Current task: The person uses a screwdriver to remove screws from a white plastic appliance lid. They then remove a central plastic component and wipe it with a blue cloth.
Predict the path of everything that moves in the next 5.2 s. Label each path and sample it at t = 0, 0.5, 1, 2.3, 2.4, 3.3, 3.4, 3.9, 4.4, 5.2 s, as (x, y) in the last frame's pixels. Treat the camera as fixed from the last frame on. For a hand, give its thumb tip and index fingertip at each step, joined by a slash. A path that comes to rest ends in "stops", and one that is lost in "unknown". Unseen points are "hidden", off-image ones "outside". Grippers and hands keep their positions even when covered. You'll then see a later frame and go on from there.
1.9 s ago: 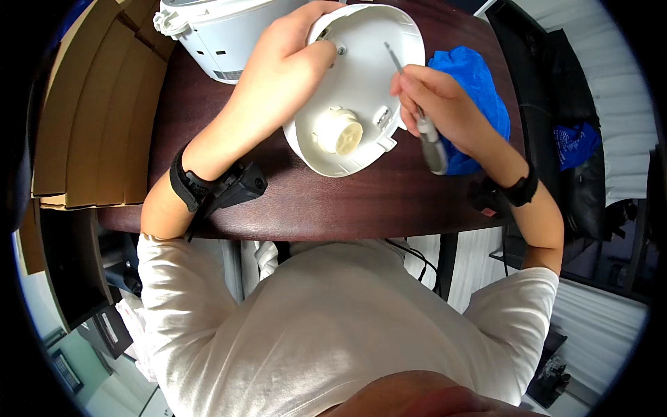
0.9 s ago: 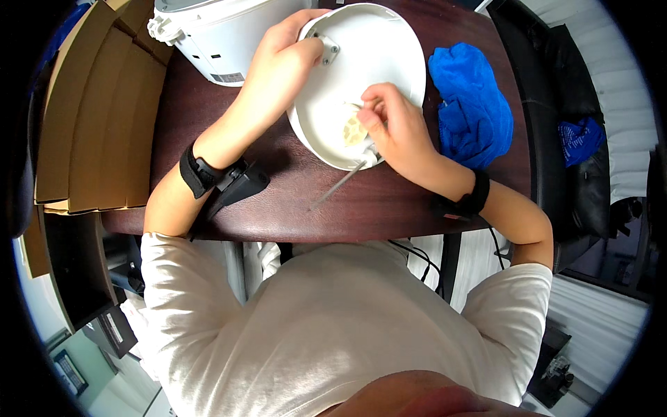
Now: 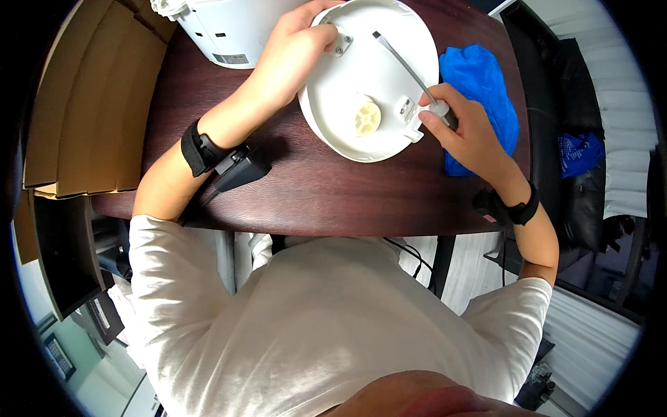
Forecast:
white plastic appliance lid: (369, 79) (372, 76) (370, 81) (368, 80) (366, 80) (363, 66) stops
screwdriver with gray and white handle: (430, 98) (421, 102) (429, 98) (423, 95) (423, 96) (426, 89) (425, 93) (415, 96) (421, 93) (430, 84)
small metal screw: (348, 40) (353, 39) (356, 41) (346, 37) (345, 38) (342, 27) stops
left hand: (330, 35)/(346, 7) (337, 38)/outside (338, 47)/(361, 6) (330, 48)/outside (328, 46)/outside (321, 33)/outside (324, 30)/outside (323, 35)/outside (320, 36)/outside (325, 39)/outside
right hand: (421, 115)/(426, 108) (414, 111)/(417, 107) (419, 113)/(425, 99) (411, 107)/(432, 111) (410, 108)/(431, 112) (429, 103)/(426, 86) (431, 104)/(421, 86) (426, 104)/(409, 111) (428, 103)/(410, 100) (428, 98)/(454, 118)

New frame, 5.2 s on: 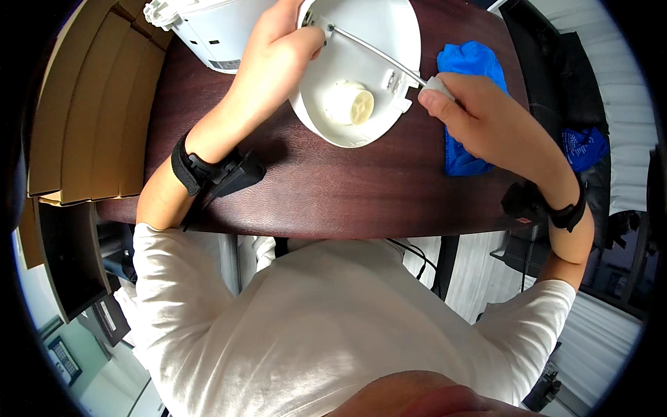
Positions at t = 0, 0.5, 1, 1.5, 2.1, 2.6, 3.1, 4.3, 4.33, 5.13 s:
screwdriver with gray and white handle: (424, 82) (428, 72) (436, 44) (415, 90) (410, 92) (410, 96) (430, 62) (439, 58) (445, 52) (422, 99)
right hand: (423, 97)/(451, 117) (425, 93)/(459, 91) (448, 63)/(469, 54) (424, 92)/(428, 127) (414, 95)/(421, 131) (415, 94)/(419, 132) (435, 86)/(463, 76) (447, 75)/(469, 62) (454, 70)/(475, 56) (420, 116)/(439, 125)

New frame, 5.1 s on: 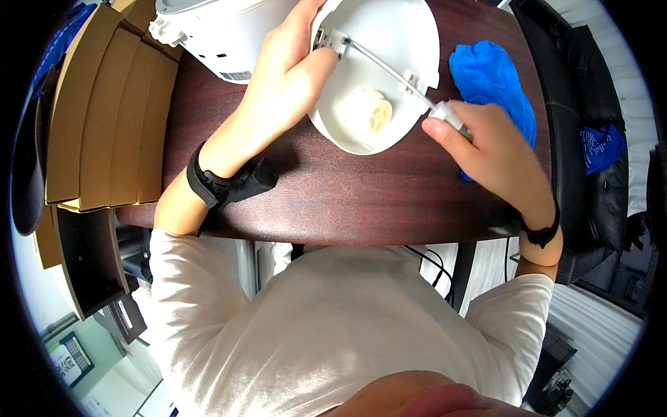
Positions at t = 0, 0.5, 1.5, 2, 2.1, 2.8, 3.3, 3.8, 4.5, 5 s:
screwdriver with gray and white handle: (431, 105) (476, 58) (440, 127) (432, 144) (441, 122) (434, 120) (433, 125) (446, 96) (429, 119) (424, 123)
small metal screw: (346, 41) (347, 42) (350, 51) (350, 59) (347, 55) (349, 47) stops
left hand: (321, 57)/outside (324, 60)/outside (333, 72)/(342, 1) (334, 89)/(336, 9) (333, 83)/(338, 4) (330, 73)/outside (331, 73)/outside (329, 70)/outside (332, 63)/outside (331, 64)/outside
right hand: (429, 123)/(450, 131) (478, 79)/(488, 67) (442, 132)/(454, 171) (422, 159)/(448, 173) (440, 142)/(464, 132) (439, 123)/(444, 157) (431, 135)/(441, 169) (448, 119)/(473, 108) (421, 138)/(429, 162) (416, 142)/(424, 160)

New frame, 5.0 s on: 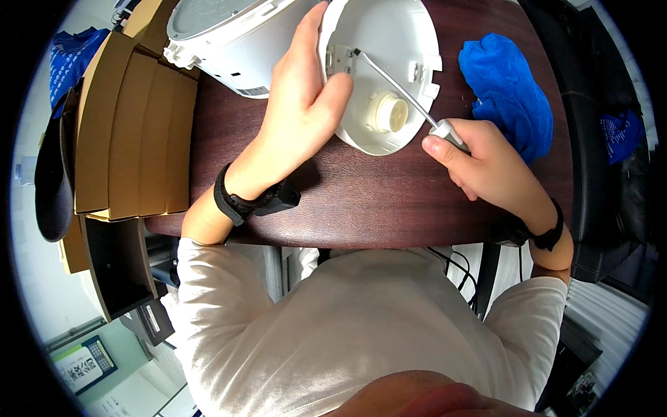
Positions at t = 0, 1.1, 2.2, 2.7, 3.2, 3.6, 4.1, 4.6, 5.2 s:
screwdriver with gray and white handle: (434, 124) (452, 105) (438, 114) (464, 64) (438, 116) (436, 116) (475, 69) (437, 119) (440, 119)
right hand: (426, 144)/(438, 161) (464, 100)/(468, 132) (444, 120)/(451, 147) (477, 87)/(487, 55) (450, 121)/(445, 148) (444, 126)/(456, 147) (477, 93)/(490, 69) (442, 130)/(455, 155) (444, 136)/(457, 149)

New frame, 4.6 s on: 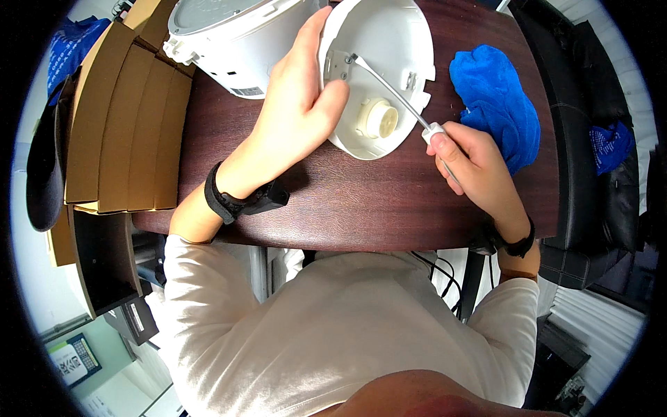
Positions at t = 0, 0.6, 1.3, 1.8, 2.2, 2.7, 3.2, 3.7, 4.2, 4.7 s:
white plastic appliance lid: (376, 78) (377, 80) (367, 95) (346, 98) (350, 95) (347, 104) (352, 113) stops
screwdriver with gray and white handle: (425, 125) (429, 125) (433, 132) (459, 101) (461, 102) (473, 70) (387, 73) (374, 66) stops
small metal screw: (349, 59) (349, 61) (342, 73) (341, 62) (350, 63) (343, 64) (348, 68) hidden hidden hidden
left hand: (331, 81)/(334, 12) (331, 84)/(337, 11) (315, 91)/(333, 23) (316, 67)/(365, 17) (320, 58)/(372, 17) (317, 58)/(364, 21) (325, 62)/(359, 27) (330, 65)/(361, 27) (328, 67)/(362, 31) (330, 67)/(363, 33)
right hand: (430, 136)/(441, 161) (432, 142)/(444, 155) (435, 152)/(450, 148) (468, 127)/(482, 95) (465, 126)/(479, 103) (496, 85)/(498, 57) (358, 93)/(370, 76) (353, 80)/(363, 63) stops

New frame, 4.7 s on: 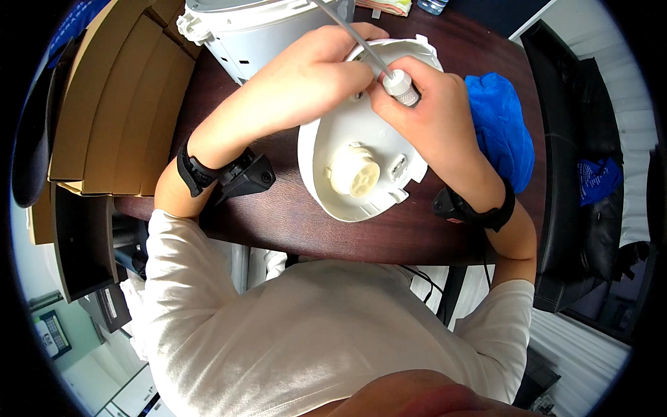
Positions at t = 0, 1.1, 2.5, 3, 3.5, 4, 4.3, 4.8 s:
white plastic appliance lid: (370, 128) (368, 123) (358, 94) (356, 93) (352, 91) (350, 91) (347, 91) (346, 85)
screwdriver with gray and white handle: (393, 78) (442, 50) (442, 121) (439, 122) (437, 113) (435, 110) (432, 107) (434, 116)
left hand: (356, 75)/(391, 46) (344, 64)/(376, 45) (333, 34)/(361, 9) (335, 33)/(362, 9) (331, 30)/(358, 6) (326, 30)/(355, 5) (324, 27)/(351, 3) (323, 25)/outside
right hand: (373, 90)/(384, 81) (427, 49)/(434, 62) (464, 126)/(435, 124) (457, 126)/(430, 126) (455, 117)/(427, 118) (451, 120)/(430, 106) (443, 124)/(433, 98) (455, 107)/(425, 125)

